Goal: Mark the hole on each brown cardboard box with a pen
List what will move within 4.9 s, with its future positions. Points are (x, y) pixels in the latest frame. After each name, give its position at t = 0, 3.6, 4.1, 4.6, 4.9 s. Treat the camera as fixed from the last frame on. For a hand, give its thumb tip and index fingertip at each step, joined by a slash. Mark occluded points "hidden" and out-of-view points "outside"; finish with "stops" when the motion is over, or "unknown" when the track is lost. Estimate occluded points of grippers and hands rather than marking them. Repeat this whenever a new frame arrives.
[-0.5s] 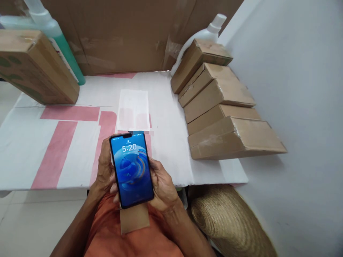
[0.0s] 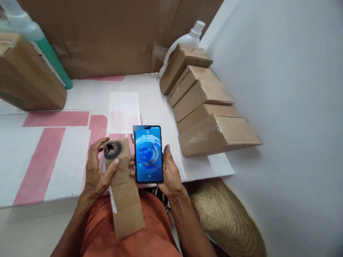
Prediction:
black smartphone: (148, 155) (148, 148) stops
narrow plain cardboard box with white label: (124, 187) (219, 152) stops
cardboard box with green coconut print: (28, 74) (28, 74) (28, 74) (30, 88) (56, 122)
left hand: (116, 157)/(107, 139) (179, 159)/(170, 136) outside unknown

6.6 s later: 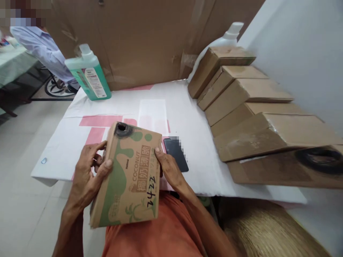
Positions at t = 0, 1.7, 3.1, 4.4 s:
clear pen with black grip: (163, 143) hidden (155, 171) (250, 149)
cardboard box with green coconut print: (129, 176) (144, 193) (154, 199) (153, 191)
left hand: (110, 158)/(107, 142) (122, 153)/(120, 148) (141, 162)/(145, 151) (138, 167)/(129, 149)

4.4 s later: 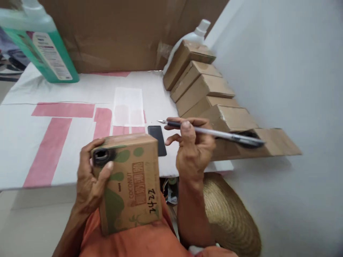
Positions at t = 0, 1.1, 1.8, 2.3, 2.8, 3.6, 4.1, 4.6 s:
black smartphone: (158, 140) (158, 140) (173, 154) (128, 185) (132, 177) (149, 147) stops
clear pen with black grip: (212, 133) (167, 135) (170, 140) (172, 143) stops
cardboard box with green coconut print: (129, 183) (123, 182) (134, 183) (133, 183) (133, 183) (118, 180) (123, 168) (109, 175)
left hand: (112, 160)/(102, 142) (109, 152)/(97, 138) (118, 157)/(107, 139) unknown
right hand: (179, 123)/(173, 127) (150, 150)/(161, 142) (172, 165)/(155, 161) (141, 165)/(116, 178) (147, 162)/(119, 178) (155, 143)/(154, 149) (149, 155)/(136, 148) (159, 144)/(127, 141)

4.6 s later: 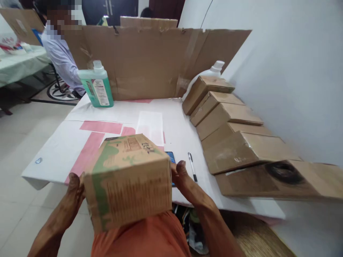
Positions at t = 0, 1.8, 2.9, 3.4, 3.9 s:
narrow plain cardboard box with white label: (279, 180) (279, 180) outside (124, 176) (139, 177)
cardboard box with green coconut print: (130, 183) (108, 104) stops
right hand: (178, 159)/(149, 155) (113, 146)/(118, 136) unknown

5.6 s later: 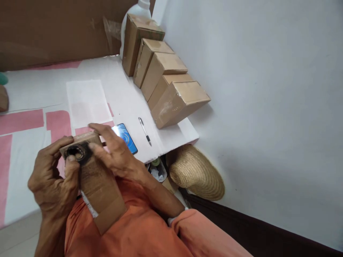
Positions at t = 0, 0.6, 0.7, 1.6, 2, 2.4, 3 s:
clear pen with black grip: (145, 131) (144, 130) (147, 133) (119, 151) (130, 144) (124, 143) (140, 128)
narrow plain cardboard box with white label: (96, 182) (95, 185) (96, 186) (92, 191) (91, 193) (90, 192) (88, 189)
right hand: (88, 146)/(88, 129) (148, 139)/(148, 140) (147, 140)/(148, 141) (83, 159)/(83, 158) (95, 151)/(97, 154) (87, 147)/(85, 146) (136, 136)/(141, 139)

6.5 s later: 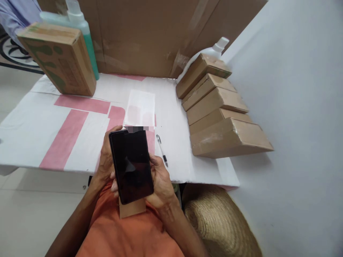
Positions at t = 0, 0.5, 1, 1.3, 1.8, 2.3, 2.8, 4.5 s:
black smartphone: (132, 165) (148, 155) (150, 151) (154, 153) (162, 150) stops
narrow plain cardboard box with white label: hidden (125, 174) (112, 171) (114, 171) (116, 171) (120, 164) (131, 151) (48, 68)
right hand: (144, 153)/(135, 161) (157, 145)/(143, 149) (157, 143)/(152, 151) (162, 147)/(165, 157) (168, 149)/(166, 148) (135, 160)/(126, 148) (153, 146)/(135, 148) (60, 83)/(70, 85)

